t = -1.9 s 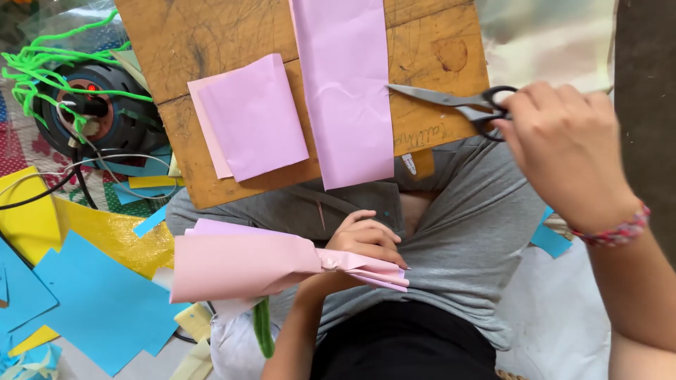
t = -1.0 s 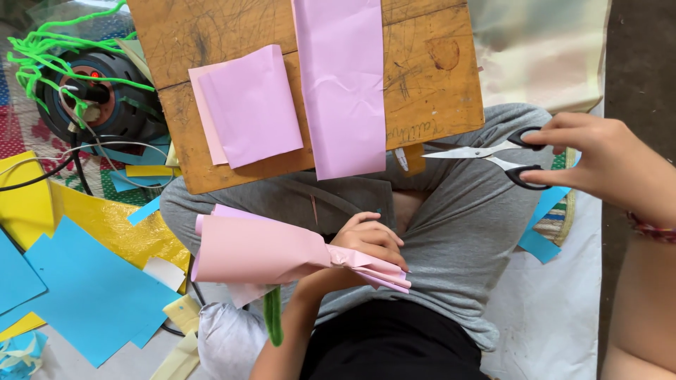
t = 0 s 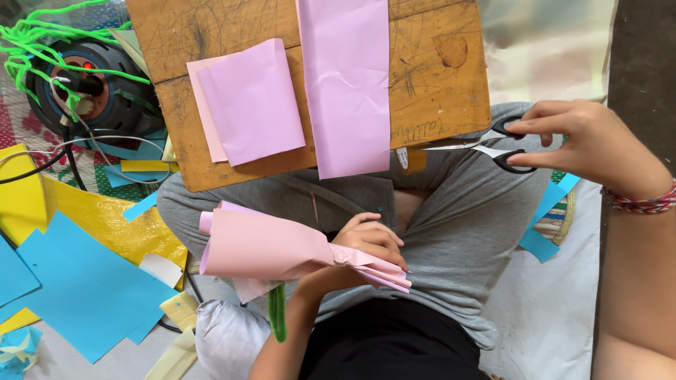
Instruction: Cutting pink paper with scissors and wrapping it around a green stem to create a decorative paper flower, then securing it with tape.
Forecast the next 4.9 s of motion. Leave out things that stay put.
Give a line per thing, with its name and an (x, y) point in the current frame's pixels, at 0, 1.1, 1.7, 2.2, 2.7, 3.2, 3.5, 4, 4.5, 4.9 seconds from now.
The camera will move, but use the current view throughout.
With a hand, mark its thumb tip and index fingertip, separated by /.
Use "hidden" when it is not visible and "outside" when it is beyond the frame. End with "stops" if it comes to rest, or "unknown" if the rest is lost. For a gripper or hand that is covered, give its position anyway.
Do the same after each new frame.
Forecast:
black-handled scissors: (478, 146) (470, 154) (482, 85) (451, 87) stops
pink paper-wrapped flower bouquet: (294, 253) (291, 252) (293, 254) (278, 251) (278, 253) (280, 254) (259, 225) (235, 193) (237, 194) (241, 195)
small piece of clear tape: (402, 158) hidden hidden hidden hidden (432, 152) (429, 151) (424, 176) (393, 206) (391, 199)
left hand: (393, 282)/(399, 275) (390, 280)/(397, 273) (390, 279)/(398, 274) (391, 277)/(398, 260) (389, 279)/(396, 260) (389, 279)/(395, 260) (387, 248)/(386, 241) (373, 215)/(366, 210) (380, 203)/(374, 202) (387, 201)/(378, 200)
right hand: (517, 161)/(509, 129) (503, 171)/(503, 146) (502, 122)/(523, 96) (427, 165)/(430, 155) (424, 151)/(421, 148) (429, 158)/(430, 156) (428, 156)/(431, 154) (434, 175)/(434, 179) (388, 204)/(397, 208) (388, 195)/(396, 204)

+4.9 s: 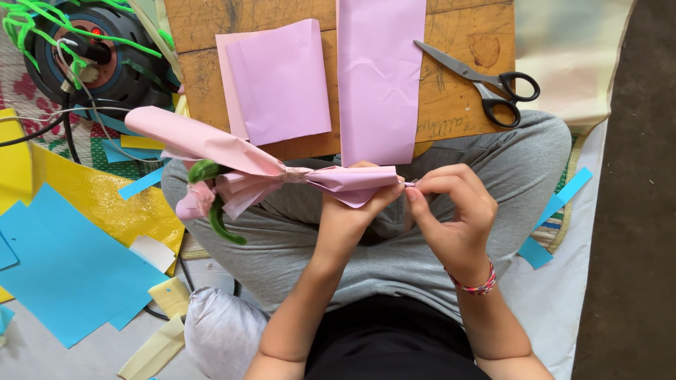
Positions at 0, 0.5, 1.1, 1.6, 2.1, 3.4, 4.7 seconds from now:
pink paper-wrapped flower bouquet: (257, 171) (262, 164) (275, 158) (269, 161) (270, 161) (275, 165) (276, 167)
left hand: (406, 188)/(396, 187) (410, 186)/(393, 181) (419, 194)/(399, 173) (408, 194)/(391, 181) (405, 194)/(392, 185) (404, 198)/(395, 193) (406, 200)/(397, 197)
right hand: (408, 183)/(415, 192) (408, 194)/(414, 201) (415, 189)/(419, 197) (442, 150)/(441, 156) (444, 142)/(446, 152) (446, 147)/(448, 152) (452, 138)/(454, 156)

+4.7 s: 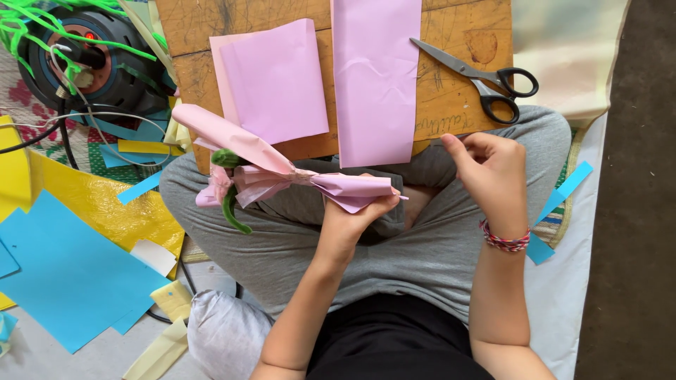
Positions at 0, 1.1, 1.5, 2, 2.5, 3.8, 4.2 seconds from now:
black-handled scissors: (477, 77) (477, 77) (496, 92) (532, 163) (507, 134) (498, 135) (505, 139)
pink paper-wrapped flower bouquet: (271, 171) (282, 173) (285, 172) (288, 172) (290, 174) (290, 180) (291, 180)
left hand: (403, 202)/(394, 198) (400, 211)/(396, 200) (400, 217)/(396, 208) (403, 222)/(397, 214) (403, 226)/(398, 217) stops
right hand: (448, 138)/(451, 155) (517, 97)/(530, 67) (529, 124)/(542, 110) (579, 194)/(581, 159) (549, 165)/(556, 125) (534, 162)/(548, 137) (537, 156)/(550, 150)

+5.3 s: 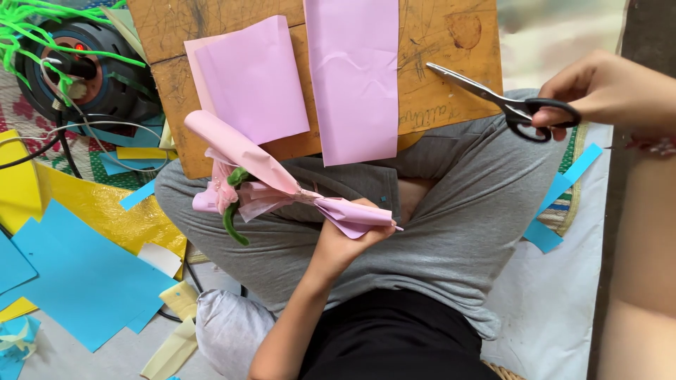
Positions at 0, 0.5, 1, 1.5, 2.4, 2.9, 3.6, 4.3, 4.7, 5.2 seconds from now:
black-handled scissors: (505, 103) (478, 100) (464, 99) stops
pink paper-wrapped flower bouquet: (277, 186) (274, 185) (280, 190) (279, 193) (266, 184) (286, 180) (316, 173) stops
left hand: (391, 232)/(386, 223) (389, 232)/(385, 223) (392, 235)/(387, 227) (391, 237)/(387, 226) (394, 261)/(389, 230) (405, 271)/(409, 241) (413, 288)/(426, 254) (412, 285)/(424, 248) (414, 283)/(426, 246) (420, 280)/(426, 253)
right hand: (538, 126)/(542, 133) (536, 96)/(521, 96) (436, 68)/(437, 55) (444, 59)/(447, 60) (440, 255)/(437, 267) (429, 252)/(430, 272) (434, 270)/(441, 296) (431, 270)/(426, 291) (442, 262)/(431, 285) (436, 289)/(426, 279)

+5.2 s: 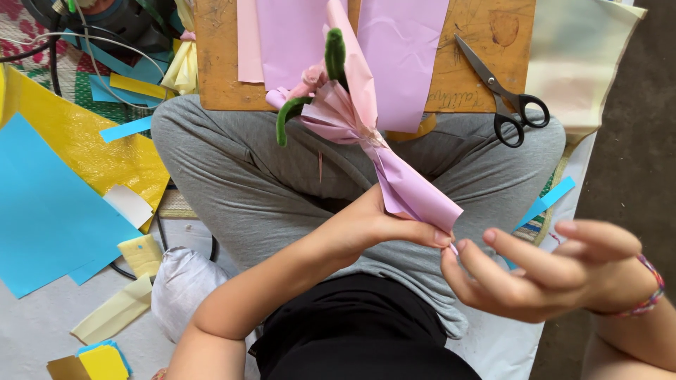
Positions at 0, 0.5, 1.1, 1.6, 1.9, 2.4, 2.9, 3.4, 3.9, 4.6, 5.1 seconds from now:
pink paper-wrapped flower bouquet: (357, 126) (354, 123) (331, 123) (323, 124) (321, 124) (317, 125) (311, 130) (299, 138) (291, 145) (289, 142) (290, 139)
left hand: (437, 244)/(442, 223) (438, 237)/(444, 216) (443, 222)/(447, 203) (444, 224)/(441, 198) (442, 220)/(441, 192) (442, 218)/(441, 191) (443, 215)/(443, 191) (445, 218)/(441, 198) (444, 222)/(435, 202) (441, 221)/(438, 202) (441, 217)/(441, 199)
right hand: (452, 254)/(445, 243) (434, 261)/(455, 258) (456, 215)/(448, 238) (452, 214)/(469, 230) (456, 221)/(468, 216) (460, 220)/(468, 210) (461, 213)/(471, 204) (461, 210)/(469, 207) (458, 210)/(460, 185) (448, 218)/(461, 210) (456, 225)/(459, 211)

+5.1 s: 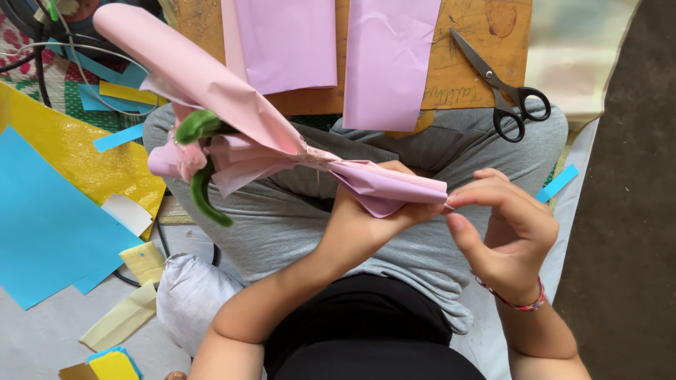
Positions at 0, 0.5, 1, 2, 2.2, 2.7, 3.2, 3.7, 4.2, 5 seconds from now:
pink paper-wrapped flower bouquet: (275, 142) (273, 142) (274, 142) (294, 140) (299, 135) (344, 116) (279, 104) (273, 117) (285, 115) (264, 136)
left hand: (435, 212)/(433, 194) (436, 209)/(432, 192) (435, 209)/(433, 188) (432, 211)/(430, 182) (431, 216)/(432, 189) (441, 243)/(442, 209) (426, 223)/(421, 182) (435, 215)/(431, 185) (436, 214)/(433, 180) (443, 207)/(444, 176)
right hand: (451, 219)/(454, 204) (436, 224)/(508, 162) (441, 213)/(509, 159) (460, 179)/(505, 239) (462, 189)/(500, 247) (479, 242)/(495, 306) (481, 222)/(505, 207) (445, 200)/(449, 218) (473, 217)/(485, 210) (453, 190)/(460, 196)

